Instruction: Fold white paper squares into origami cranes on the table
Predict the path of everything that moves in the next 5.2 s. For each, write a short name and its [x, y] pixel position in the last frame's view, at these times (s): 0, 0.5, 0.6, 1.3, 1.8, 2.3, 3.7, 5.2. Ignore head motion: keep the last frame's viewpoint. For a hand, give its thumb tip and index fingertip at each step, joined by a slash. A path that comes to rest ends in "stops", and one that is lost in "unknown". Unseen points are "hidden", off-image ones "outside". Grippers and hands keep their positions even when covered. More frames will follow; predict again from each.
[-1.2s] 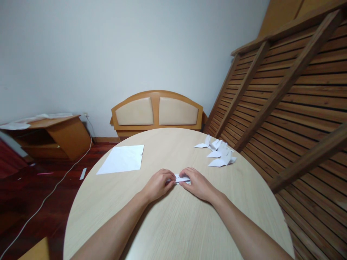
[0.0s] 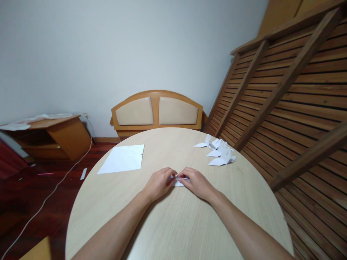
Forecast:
white origami paper crane: [178, 181] [177, 182] [177, 180] [176, 165] [176, 171] [176, 171] [178, 177] [180, 177]
left hand: [174, 179]/[177, 176] [173, 180]/[175, 182] [172, 179]/[174, 181] [171, 168]/[171, 168] [177, 173]/[177, 171] [177, 173]/[176, 172] [178, 172]/[179, 177] [180, 175]/[179, 176]
right hand: [180, 179]/[177, 179] [180, 182]/[178, 182] [181, 180]/[178, 181] [178, 171]/[179, 166] [178, 173]/[178, 172] [180, 174]/[178, 176] [179, 173]/[183, 176] [182, 167]/[183, 175]

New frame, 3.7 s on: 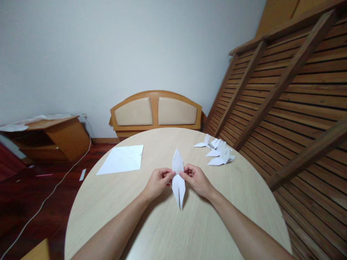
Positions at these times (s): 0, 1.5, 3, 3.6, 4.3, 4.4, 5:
white origami paper crane: [178, 176] [179, 177] [178, 172] [178, 172] [178, 164] [178, 164] [177, 167]
left hand: [178, 172]/[178, 176] [179, 175]/[178, 176] [174, 174]/[178, 173] [176, 172]/[177, 171] [173, 171]/[175, 166] [174, 172]/[176, 164] [173, 171]/[177, 169]
right hand: [178, 173]/[182, 176] [181, 167]/[183, 174] [183, 173]/[181, 174] [179, 173]/[179, 168] stops

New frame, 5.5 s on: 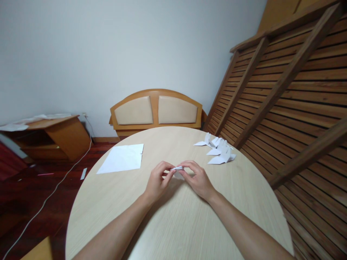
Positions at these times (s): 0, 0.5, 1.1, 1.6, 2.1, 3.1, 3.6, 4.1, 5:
right hand: [179, 171]/[177, 167] [180, 171]/[177, 167] [180, 172]/[181, 161] [181, 170]/[185, 157] [180, 170]/[179, 168] [180, 173]/[182, 165] [178, 174]/[179, 167] [178, 173]/[178, 169] [180, 171]/[180, 169]

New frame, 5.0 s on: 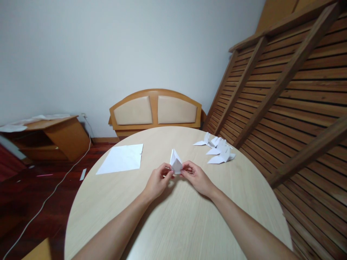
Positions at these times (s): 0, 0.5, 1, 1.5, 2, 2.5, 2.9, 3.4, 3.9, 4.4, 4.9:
left hand: [175, 171]/[174, 171] [173, 172]/[177, 169] [175, 171]/[173, 172] [175, 171]/[171, 171] [175, 172]/[173, 163] [172, 171]/[175, 167] [171, 171]/[176, 169] [173, 172]/[176, 172] [173, 170]/[174, 168] [174, 172]/[172, 165] [171, 168]/[171, 167]
right hand: [179, 171]/[179, 169] [181, 171]/[176, 171] [182, 171]/[176, 172] [180, 171]/[176, 172] [180, 170]/[183, 164] [181, 171]/[179, 163] [181, 170]/[178, 166] [179, 172]/[177, 170] [179, 170]/[179, 171] [181, 167]/[181, 170] [184, 164]/[183, 165]

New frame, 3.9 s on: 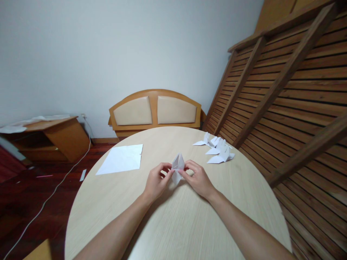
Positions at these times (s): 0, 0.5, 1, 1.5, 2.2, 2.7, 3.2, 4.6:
right hand: [179, 170]/[178, 170] [181, 167]/[181, 170] [183, 164]/[183, 165] [184, 165]/[182, 167] [188, 161]/[185, 156] [186, 163]/[186, 157] [186, 164]/[186, 155] [185, 165]/[187, 160]

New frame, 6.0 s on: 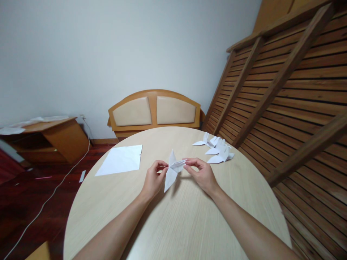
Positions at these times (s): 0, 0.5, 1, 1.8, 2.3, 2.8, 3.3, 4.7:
white origami paper crane: [173, 169] [175, 170] [174, 171] [176, 171] [177, 171] [177, 171] [177, 171] [179, 177]
left hand: [169, 167]/[167, 166] [170, 168]/[169, 167] [172, 169]/[168, 167] [171, 170]/[169, 167] [171, 171]/[171, 169] [170, 174]/[175, 169] [171, 174]/[175, 170] [175, 174]/[177, 174]

